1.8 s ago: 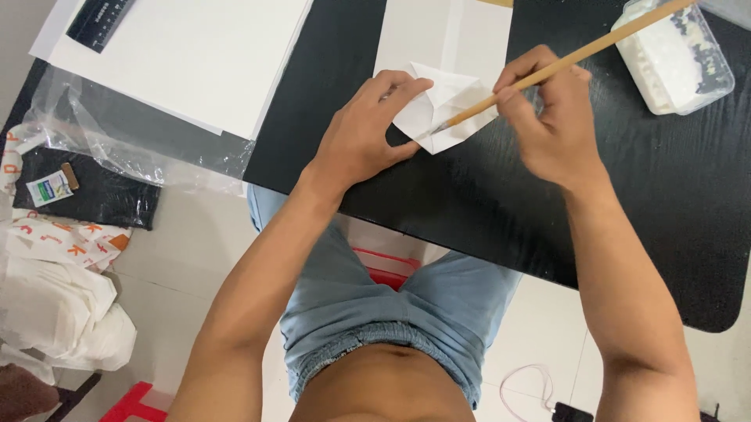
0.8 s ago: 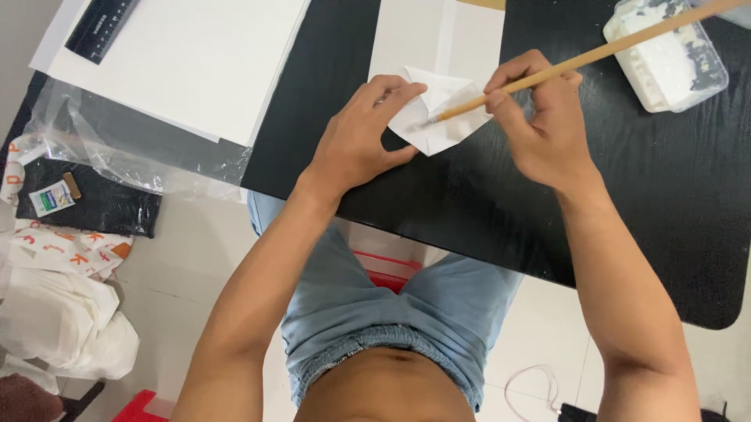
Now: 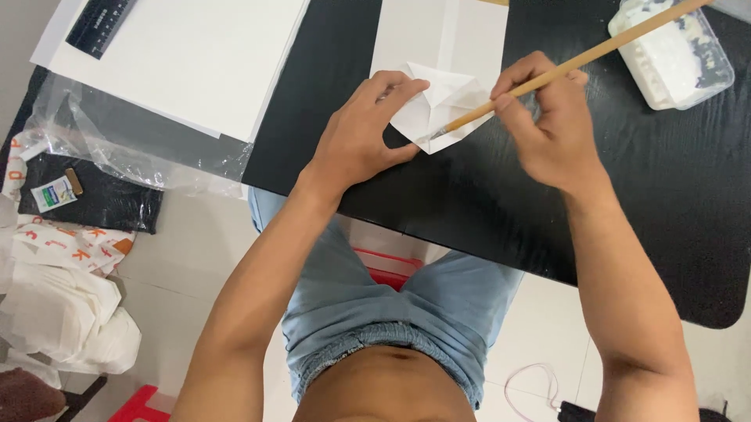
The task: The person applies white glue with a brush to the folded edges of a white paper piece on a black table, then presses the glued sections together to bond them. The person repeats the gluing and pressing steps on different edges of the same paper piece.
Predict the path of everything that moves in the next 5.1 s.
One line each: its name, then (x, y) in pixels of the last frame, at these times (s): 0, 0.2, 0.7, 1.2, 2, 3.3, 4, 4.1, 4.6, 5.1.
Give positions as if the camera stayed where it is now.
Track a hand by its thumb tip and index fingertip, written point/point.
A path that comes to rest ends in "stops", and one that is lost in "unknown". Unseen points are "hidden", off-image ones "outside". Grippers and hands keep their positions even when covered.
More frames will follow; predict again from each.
long wooden glue brush: (571, 66) (590, 64) (595, 65) (603, 74) (592, 123) (591, 100) (566, 89) (569, 88) (587, 87) (618, 143)
right hand: (502, 95)/(495, 99) (496, 92)/(491, 93) (506, 101)/(502, 106) (523, 84)/(519, 95) (502, 123)/(508, 132) (502, 109)/(503, 121) (475, 101)/(474, 105) (480, 100)/(479, 108) (502, 97)/(498, 106) (577, 129)/(568, 133)

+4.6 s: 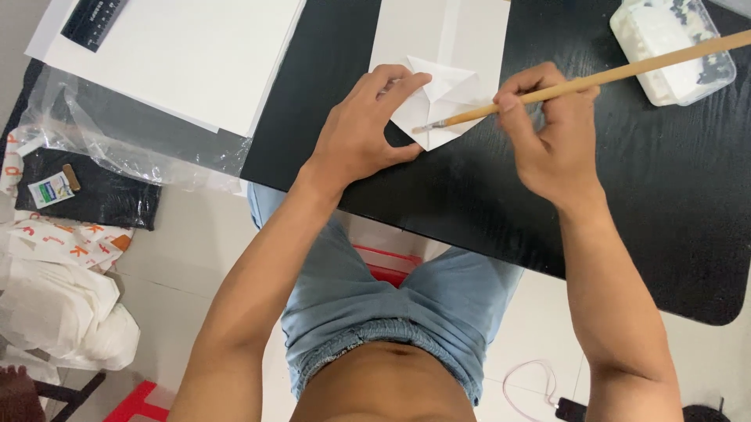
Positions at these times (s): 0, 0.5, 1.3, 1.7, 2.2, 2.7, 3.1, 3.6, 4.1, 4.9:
long wooden glue brush: (590, 81) (620, 138) (610, 201) (607, 201) (600, 204) (577, 224) (576, 227) outside outside (591, 202)
right hand: (504, 91)/(500, 101) (579, 123)/(570, 128) (571, 175)/(571, 172) (568, 175)/(567, 174) (552, 175)/(551, 175) (531, 186)/(530, 185) (530, 188)/(529, 187) outside/(734, 131) outside/(737, 99) (551, 181)/(547, 179)

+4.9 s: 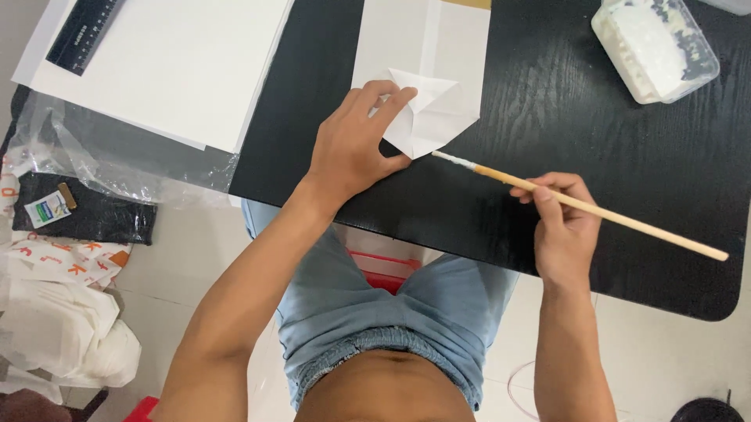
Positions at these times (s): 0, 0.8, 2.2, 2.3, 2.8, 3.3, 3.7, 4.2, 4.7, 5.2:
long wooden glue brush: (577, 204) (565, 223) (570, 231) (561, 233) (573, 230) (598, 208) (605, 114) (585, 110) (587, 94) (559, 73)
left hand: (407, 156)/(415, 94) (411, 155)/(408, 93) (407, 156)/(410, 95) (409, 152)/(409, 93) (407, 157)/(408, 96) (408, 155)/(410, 96) (408, 157)/(409, 95) (418, 151)/(406, 94) (410, 153)/(406, 94) (404, 150)/(397, 80)
right hand: (537, 185)/(533, 182) (513, 195)/(515, 191) (513, 199)/(514, 191) (504, 206)/(504, 199) (517, 193)/(517, 188) (549, 175)/(547, 177) (532, 113)/(534, 123) (494, 127)/(496, 138) (490, 108)/(497, 120) (478, 81)/(476, 95)

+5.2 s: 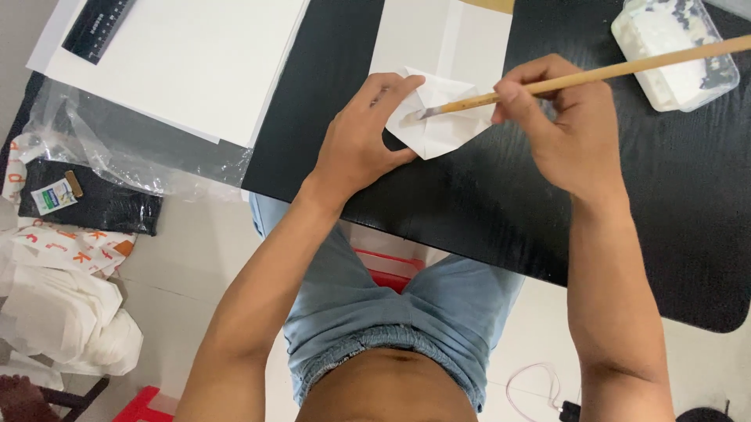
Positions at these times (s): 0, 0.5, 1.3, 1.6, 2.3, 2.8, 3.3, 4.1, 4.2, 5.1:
long wooden glue brush: (587, 77) (558, 62) (579, 74) (586, 76) (603, 101) (610, 111) (603, 174) (594, 214) (604, 210) outside
right hand: (502, 83)/(499, 97) (471, 87)/(472, 98) (483, 93)/(481, 101) (480, 109)/(481, 119) (505, 118)/(505, 129) (515, 117)/(517, 123) (501, 159)/(499, 162) (504, 182)/(497, 185) (512, 182)/(506, 185) (731, 87)/(733, 83)

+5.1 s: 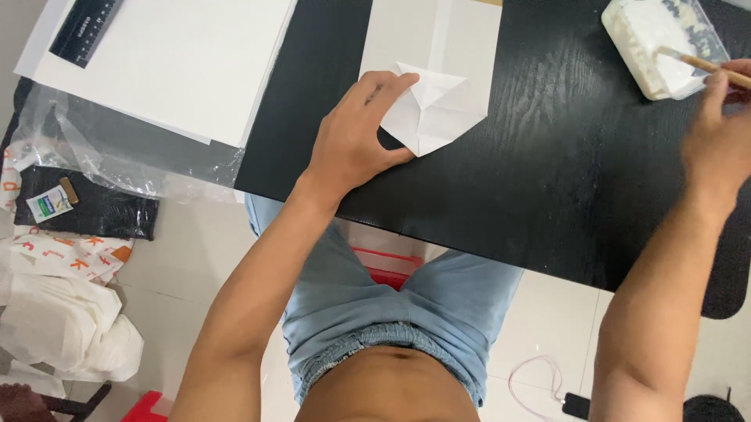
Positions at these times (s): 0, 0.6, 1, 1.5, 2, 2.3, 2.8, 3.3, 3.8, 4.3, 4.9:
long wooden glue brush: (739, 80) outside outside (738, 76) (610, 132) (592, 132) (606, 143) (600, 168) (613, 125) (570, 64) (584, 71)
right hand: (720, 73)/(721, 69) (727, 70)/(725, 69) (721, 73)/(717, 77) (728, 70)/(724, 66) (534, 125)/(529, 128) (510, 131)/(503, 127) (538, 131)/(536, 131) (521, 155)/(520, 159) (533, 114)/(534, 122) (464, 91)/(459, 117) (490, 95)/(484, 113)

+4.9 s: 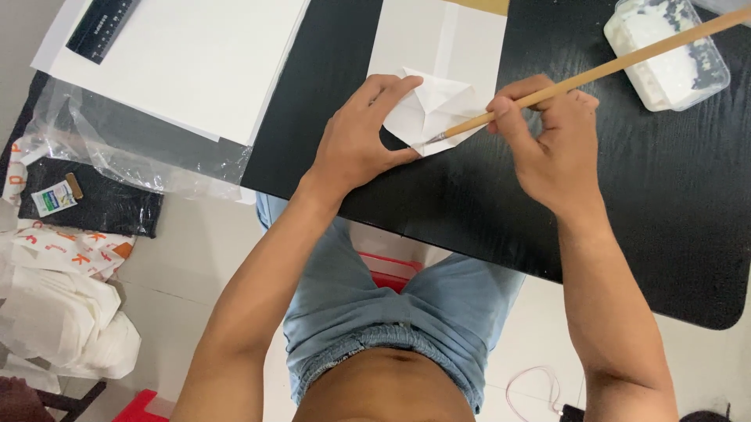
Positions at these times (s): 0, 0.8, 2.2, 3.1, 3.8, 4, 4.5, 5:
long wooden glue brush: (590, 76) (618, 106) outside (729, 146) stops
left hand: (419, 153)/(416, 81) (418, 154)/(418, 82) (394, 245)/(436, 143) (408, 159)/(417, 51) (424, 136)/(426, 56) (422, 136)/(425, 56) (423, 132)/(426, 59) (425, 136)/(421, 64)
right hand: (497, 98)/(491, 116) (502, 119)/(503, 133) outside (655, 171)/(692, 145) (524, 150)/(524, 135) (463, 131)/(463, 115) (433, 109)/(432, 107) (432, 109)/(432, 103)

